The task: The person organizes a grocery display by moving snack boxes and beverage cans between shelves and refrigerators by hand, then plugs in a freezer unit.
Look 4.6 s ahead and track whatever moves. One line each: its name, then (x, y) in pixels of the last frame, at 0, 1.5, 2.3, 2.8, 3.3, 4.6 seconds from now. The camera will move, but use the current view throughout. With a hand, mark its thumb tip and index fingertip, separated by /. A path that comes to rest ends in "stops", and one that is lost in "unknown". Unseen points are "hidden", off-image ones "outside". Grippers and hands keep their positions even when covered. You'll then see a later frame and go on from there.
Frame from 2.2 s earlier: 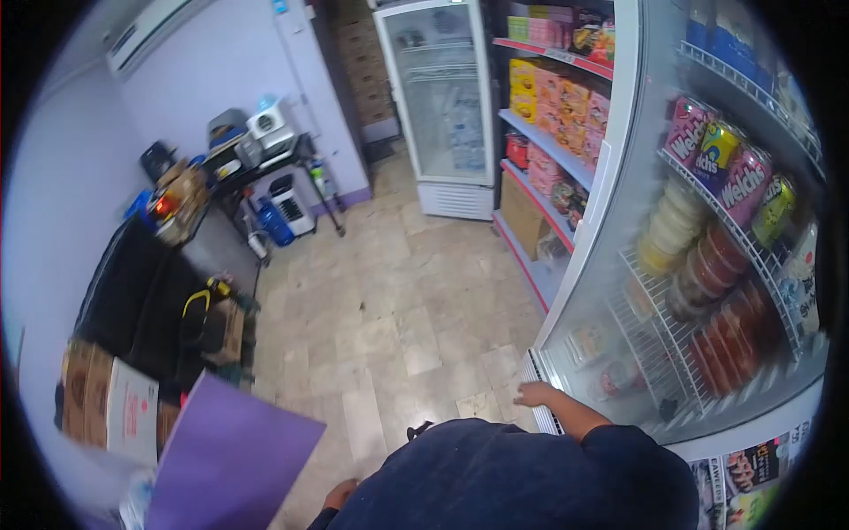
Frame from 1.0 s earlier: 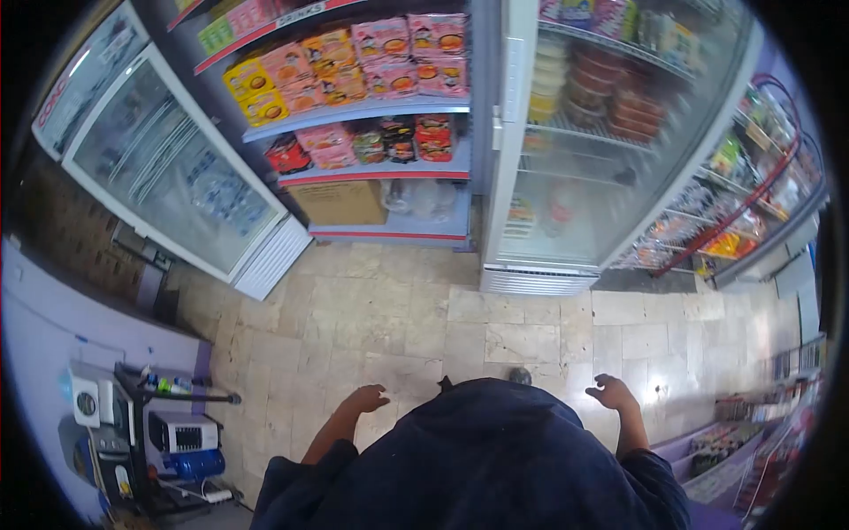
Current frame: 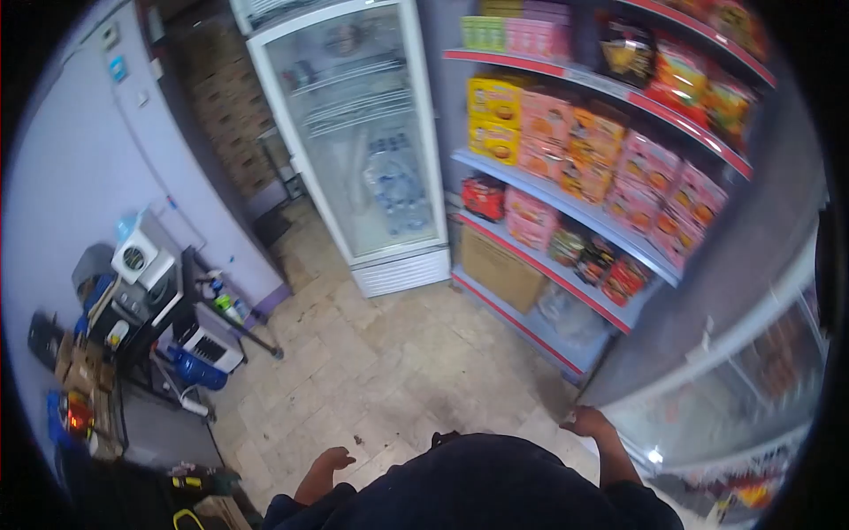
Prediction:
white-framed glass fridge door: (356, 135) (362, 142) (408, 151) (494, 157) (498, 111) (486, 87)
left hand: (357, 462)/(346, 453) (253, 363)/(252, 364) (300, 254)/(305, 256) (370, 210)/(374, 208) (401, 198)/(399, 198) (371, 173)/(373, 166)
right hand: (559, 425)/(570, 410) (291, 144)/(293, 143) (356, 140)/(366, 124) (505, 128)/(535, 132) (499, 160)/(530, 169) (503, 176)/(529, 168)

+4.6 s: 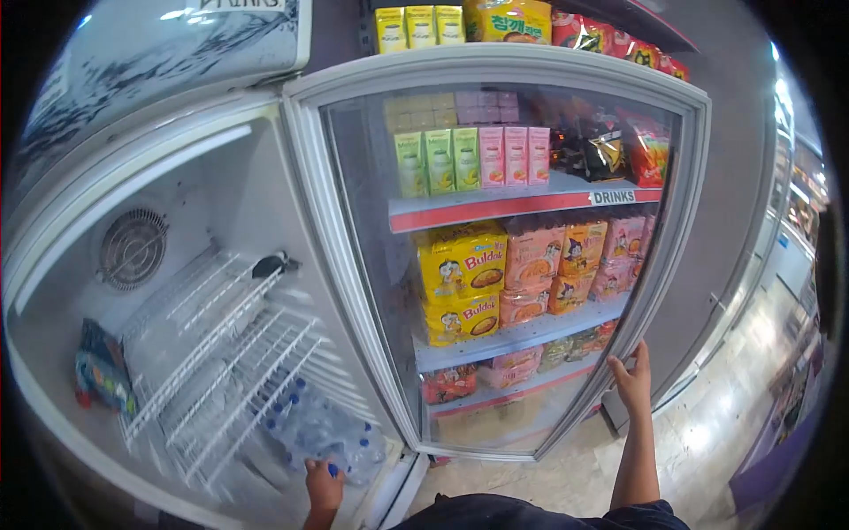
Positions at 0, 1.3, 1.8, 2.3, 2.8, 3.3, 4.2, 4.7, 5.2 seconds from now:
white-framed glass fridge door: (504, 265) outside outside outside (680, 485) hidden hidden hidden hidden
clear water bottle with blue cap: (328, 476) outside outside outside (728, 512) (788, 426) (801, 316) (795, 280) (782, 242)
right hand: (614, 362)/(634, 335) outside outside outside (730, 521)/(736, 502) (790, 420)/(793, 419) (800, 311)/(803, 312) (796, 282)/(796, 277) (784, 248)/(784, 243)

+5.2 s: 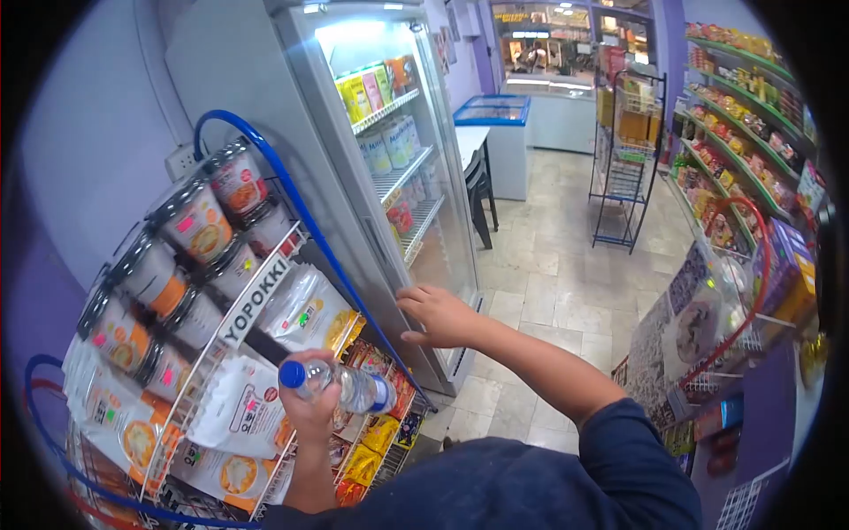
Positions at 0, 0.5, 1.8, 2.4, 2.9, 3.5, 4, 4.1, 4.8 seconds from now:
clear water bottle with blue cap: (337, 386) (341, 282) (316, 109) (314, 100) (314, 100) hidden hidden hidden hidden
grey-framed glass drinks cooler door: (405, 179) (394, 163) (495, 110) (396, 162) (350, 224) (350, 224) hidden hidden hidden
left hand: (338, 392)/(318, 357) (348, 257)/(312, 229) (321, 62)/(313, 40) (365, 142)/(357, 116) (466, 320)/(434, 322) (490, 269)/(486, 269) (527, 188)/(524, 190) (532, 169)/(529, 171) (544, 110)/(544, 112)
right hand: (406, 335)/(402, 304) (383, 266)/(378, 259) (587, 207)/(588, 208) (556, 236)/(545, 233) (525, 260)/(518, 260) (603, 280)/(612, 283) (606, 253)/(614, 259) (585, 194)/(590, 198) (570, 137)/(572, 140)

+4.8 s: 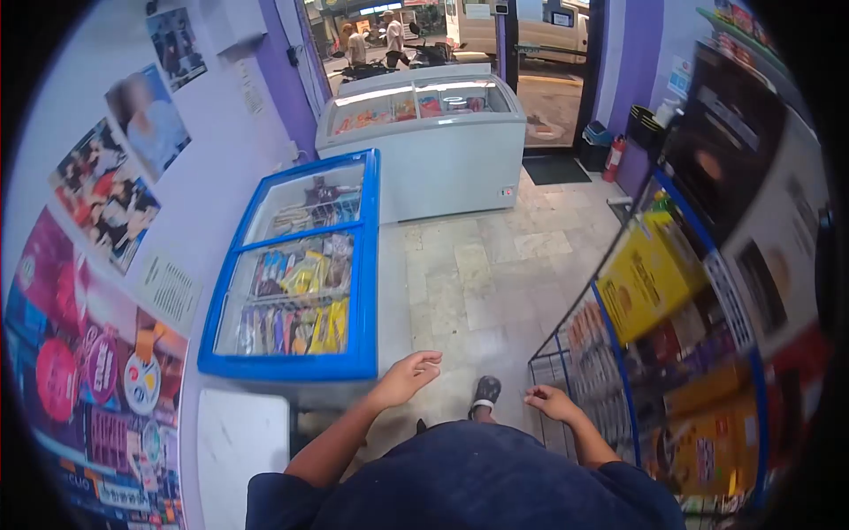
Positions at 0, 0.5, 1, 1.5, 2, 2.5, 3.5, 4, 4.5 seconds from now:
left hand: (436, 371)/(438, 358) (379, 197)/(378, 197) (389, 133)/(387, 135) (380, 141)/(378, 145) (366, 138)/(366, 142) (358, 134)/(357, 138) (324, 154)/(320, 156) stops
right hand: (525, 399)/(528, 394) (453, 177)/(454, 177) (435, 141)/(438, 147) (433, 130)/(435, 136) (441, 132)/(444, 138) (412, 117)/(413, 122) (322, 119)/(316, 121) (328, 120)/(325, 123) (319, 123)/(319, 124)

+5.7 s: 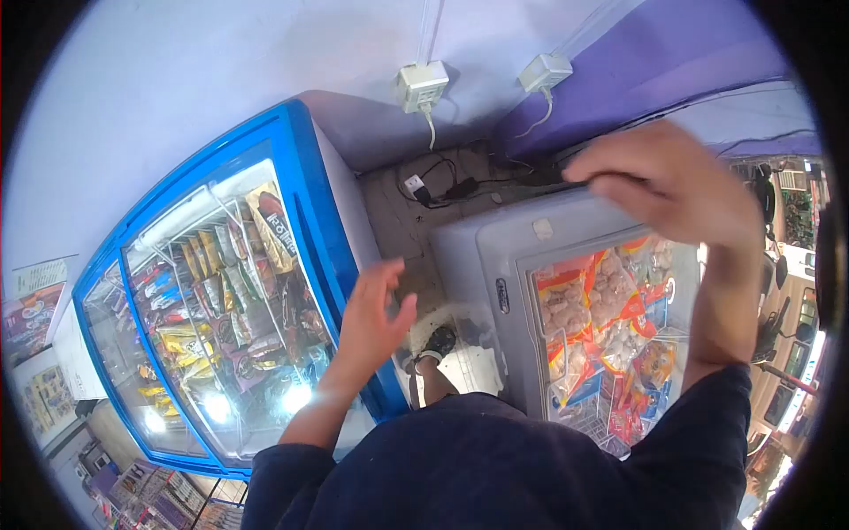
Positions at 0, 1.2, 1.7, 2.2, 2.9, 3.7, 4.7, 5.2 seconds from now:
white plug adapter with black power cord: (415, 184) (427, 140) (435, 132) (563, 98) (558, 86) stops
left hand: (411, 305)/(400, 264) (437, 149)/(433, 143) (430, 161)/(414, 149) (373, 280)/(354, 243) (365, 285)/(355, 254) (366, 285)/(354, 259) (367, 279)/(363, 253) (366, 267)/(363, 248)
right hand: (608, 184)/(586, 168) (455, 176)/(464, 144) (459, 151)/(473, 143) (569, 111)/(569, 113) (561, 100)/(564, 102) (559, 100)/(569, 103) (591, 115)/(606, 107) (533, 473)/(542, 464)

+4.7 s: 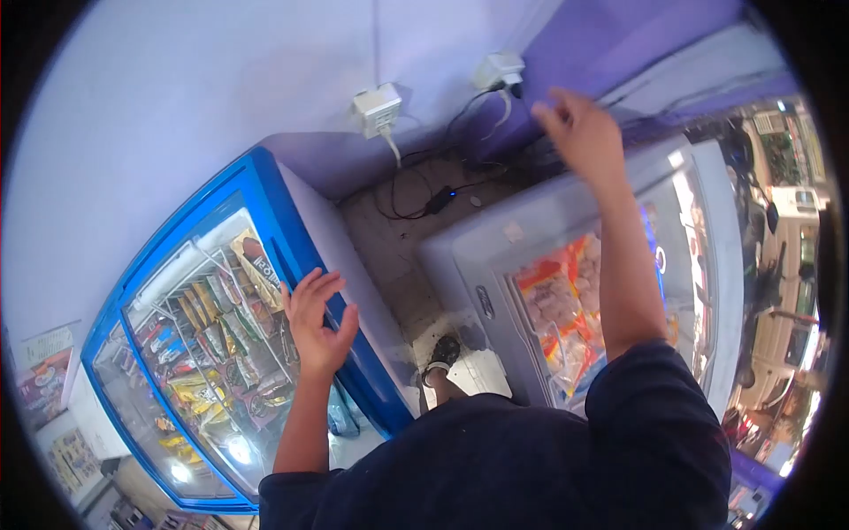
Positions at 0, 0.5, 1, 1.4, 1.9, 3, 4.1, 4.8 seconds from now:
sliding glass freezer lid: (590, 298) (590, 298) (590, 298) (637, 350) (655, 370) (697, 459) (683, 433) (683, 433)
left hand: (351, 308)/(342, 285) (348, 297)/(343, 280) (405, 378)/(401, 361) (432, 425)/(433, 408) (472, 405)/(471, 382) (655, 387)/(661, 377) (661, 341)/(659, 340) (651, 363)/(650, 353)
right hand: (538, 110)/(554, 98) (549, 466)/(556, 456) (548, 508)/(560, 496) (631, 426)/(636, 422) (626, 447)/(641, 431) (670, 440)/(683, 431) (652, 425)/(660, 411) (653, 425)/(659, 412)

